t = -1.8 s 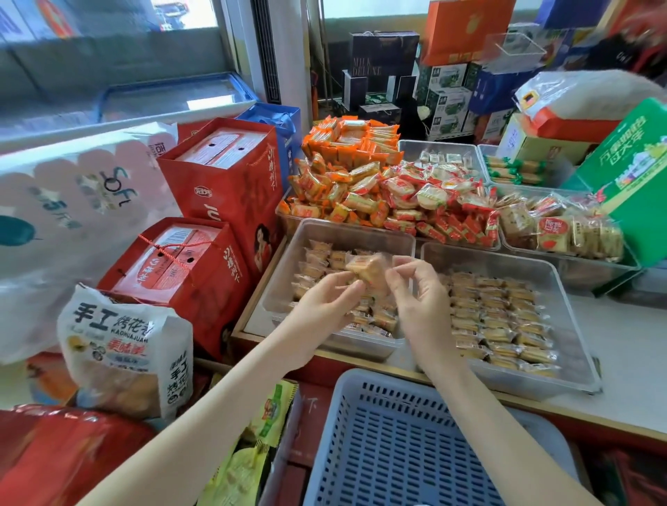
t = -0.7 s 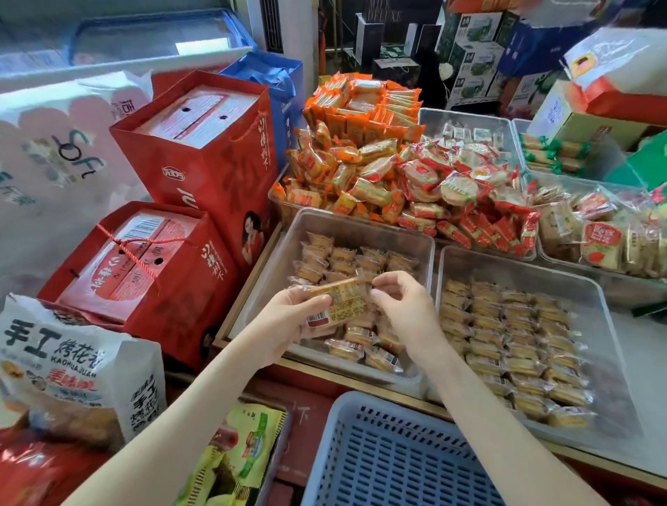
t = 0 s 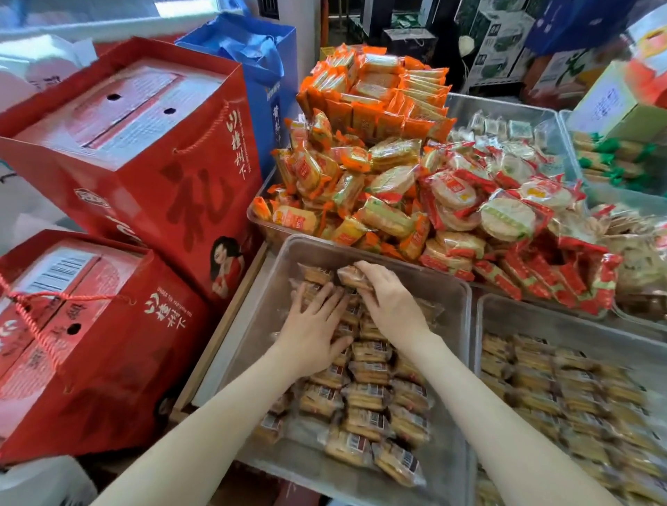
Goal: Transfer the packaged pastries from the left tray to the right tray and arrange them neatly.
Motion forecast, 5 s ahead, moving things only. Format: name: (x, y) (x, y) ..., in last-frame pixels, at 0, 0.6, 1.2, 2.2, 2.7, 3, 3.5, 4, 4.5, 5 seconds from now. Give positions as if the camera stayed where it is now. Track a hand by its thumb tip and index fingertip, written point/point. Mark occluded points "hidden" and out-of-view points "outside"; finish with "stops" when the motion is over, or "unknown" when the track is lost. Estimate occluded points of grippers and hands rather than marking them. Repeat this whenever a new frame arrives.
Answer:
clear-wrapped golden pastry: (354, 278) (343, 285) (349, 287) stops
clear-wrapped golden pastry: hidden hidden hidden (418, 483) outside outside outside outside outside (341, 406)
left hand: (352, 335)/(345, 291) (342, 345)/(333, 310) (339, 352)/(336, 310) (365, 497)/outside outside outside outside outside outside (322, 414)/(316, 386)
right hand: (364, 287)/(358, 259) (357, 296)/(352, 272) (352, 305)/(346, 285) (491, 501)/outside outside outside outside outside outside (398, 445)/(404, 386)

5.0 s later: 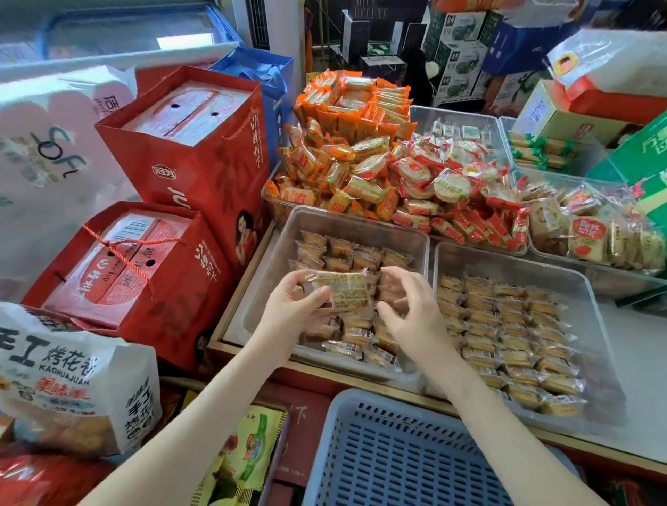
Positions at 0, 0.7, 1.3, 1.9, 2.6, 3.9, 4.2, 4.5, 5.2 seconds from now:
clear-wrapped golden pastry: (340, 291) (345, 246) (338, 254) stops
clear-wrapped golden pastry: hidden hidden hidden hidden (376, 290) (356, 414) (374, 390) (370, 375) (373, 318)
left hand: (328, 288)/(323, 275) (345, 282)/(337, 261) (339, 288)/(333, 275) (337, 291)/(327, 261) (358, 288)/(352, 282) (408, 454)/(403, 420) (381, 430)/(397, 395) (368, 414)/(377, 379) (350, 340)/(357, 319)
right hand: (375, 301)/(377, 266) (348, 252)/(345, 235) (357, 268)/(341, 253) (339, 269)/(338, 256) (410, 279)/(394, 274) (391, 456)/(370, 459) (426, 422)/(415, 394) (416, 394)/(409, 386) (407, 325)/(399, 319)

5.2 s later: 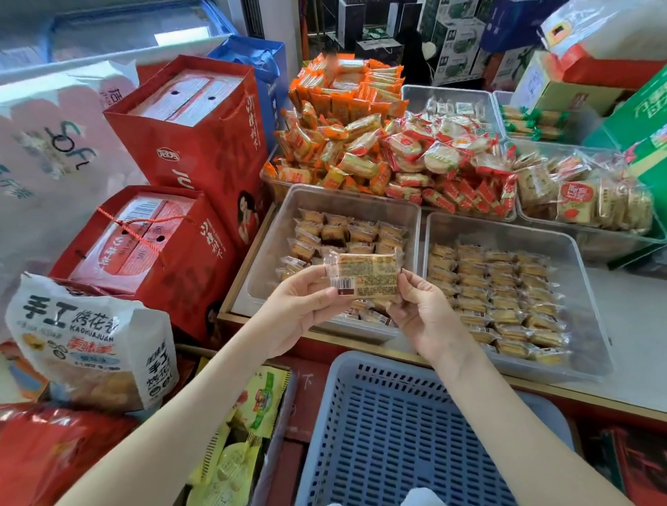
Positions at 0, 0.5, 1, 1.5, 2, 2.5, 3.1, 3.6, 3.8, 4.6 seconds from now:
clear-wrapped golden pastry: (364, 275) (336, 258) (339, 222) (335, 235) (334, 242) stops
clear-wrapped golden pastry: hidden hidden hidden hidden hidden hidden (370, 296) (388, 327) (391, 324) (381, 302)
left hand: (340, 289)/(347, 273) (323, 271)/(319, 267) (324, 254)/(319, 225) (324, 255)/(316, 231) (326, 269)/(315, 235) (327, 263)/(305, 222) (344, 291)/(347, 288) (349, 318)/(340, 326) (364, 331)/(357, 337) (411, 320)/(408, 301)
right hand: (393, 278)/(386, 272) (349, 257)/(353, 237) (341, 226)/(343, 205) (329, 245)/(333, 225) (338, 263)/(328, 247) (344, 258)/(331, 240) (404, 276)/(390, 278) (431, 310)/(415, 316) (432, 309)/(422, 317) (412, 314)/(397, 311)

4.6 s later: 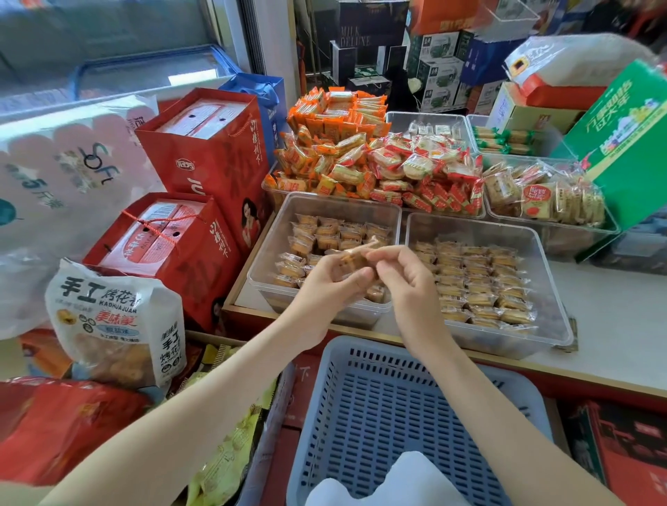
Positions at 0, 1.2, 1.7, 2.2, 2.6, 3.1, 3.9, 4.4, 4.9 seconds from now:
clear-wrapped golden pastry: (355, 259) (328, 229) (326, 245) stops
clear-wrapped golden pastry: hidden hidden hidden hidden hidden (331, 231) (357, 285) (351, 282) (351, 252)
left hand: (377, 267)/(377, 258) (325, 243)/(326, 220) (313, 265)/(310, 238) (314, 267)/(306, 241) (317, 276)/(304, 241) (319, 240)/(318, 231) (324, 282)/(318, 279) (314, 273)/(305, 281) (363, 272)/(354, 254)
right hand: (378, 263)/(366, 260) (315, 238)/(329, 215) (328, 247)/(330, 242) (324, 254)/(323, 241) (323, 271)/(314, 249) (348, 232)/(342, 213) (387, 282)/(389, 271) (383, 277)/(383, 265) (365, 277)/(348, 262)

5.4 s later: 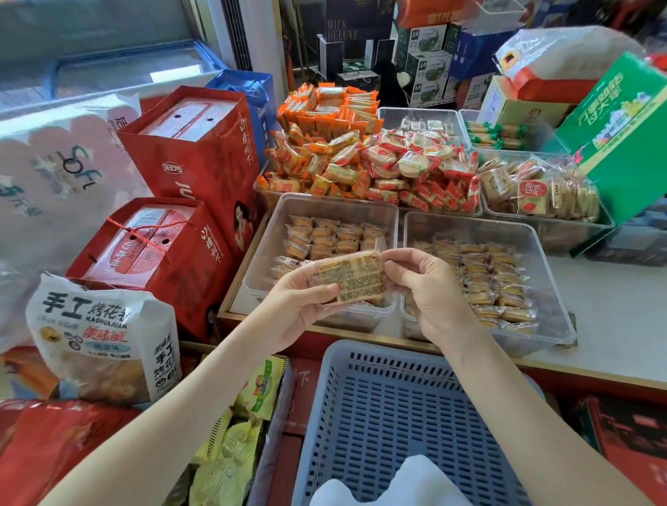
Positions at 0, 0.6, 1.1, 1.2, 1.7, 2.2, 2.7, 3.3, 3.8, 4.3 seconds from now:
clear-wrapped golden pastry: (349, 278) (335, 252) (322, 260) (321, 264) (315, 263) stops
clear-wrapped golden pastry: hidden hidden (310, 272) (310, 272) (313, 256) (316, 236) (356, 266) (362, 301) (355, 290) (354, 292)
left hand: (339, 290)/(349, 266) (316, 250)/(329, 243) (307, 275)/(301, 247) (307, 281)/(300, 253) (307, 285)/(298, 255) (294, 234)/(292, 226) (325, 256)/(327, 264) (330, 296)/(335, 303) (320, 306)/(318, 307) (368, 254)/(381, 280)
right hand: (384, 266)/(377, 259) (313, 265)/(330, 238) (321, 261)/(319, 245) (323, 263)/(321, 246) (315, 279)/(312, 259) (325, 240)/(327, 228) (383, 256)/(369, 269) (395, 295)/(382, 293) (398, 303)/(385, 276) (360, 294)/(349, 283)

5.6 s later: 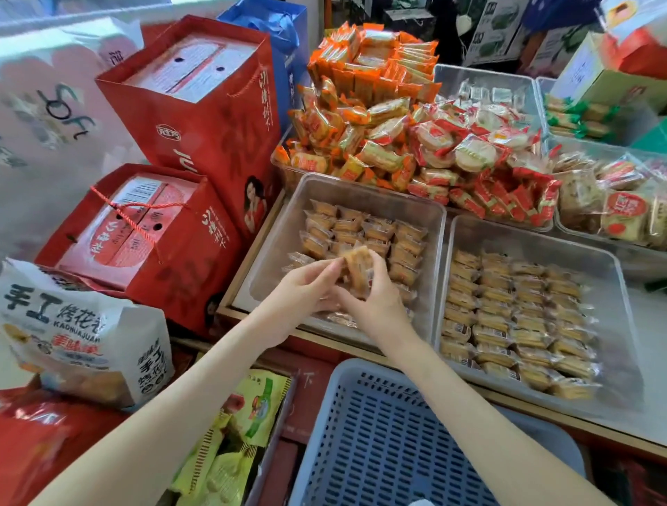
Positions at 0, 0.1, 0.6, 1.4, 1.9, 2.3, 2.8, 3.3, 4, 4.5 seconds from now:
clear-wrapped golden pastry: (357, 269) (360, 253) (335, 276) hidden hidden hidden hidden hidden hidden hidden
clear-wrapped golden pastry: (328, 300) (328, 300) (328, 300) (345, 270) (409, 348) (415, 372) (410, 369) (400, 358) (357, 334) (357, 316)
left hand: (340, 265)/(355, 261) (338, 264)/(345, 250) (323, 307)/(317, 254) (323, 262)/(321, 254) (377, 342)/(366, 343) (371, 357)/(371, 352) (360, 348)/(358, 344) (429, 376)/(404, 333) (348, 345)/(352, 329) (332, 317)/(346, 315)
right hand: (328, 283)/(352, 249) (355, 254)/(360, 241) (347, 291)/(343, 268) (348, 262)/(348, 257) (448, 335)/(423, 326) (462, 356)/(457, 346) (478, 341)/(460, 350) (426, 360)/(409, 356) (408, 335)/(395, 329) (407, 323)/(399, 310)

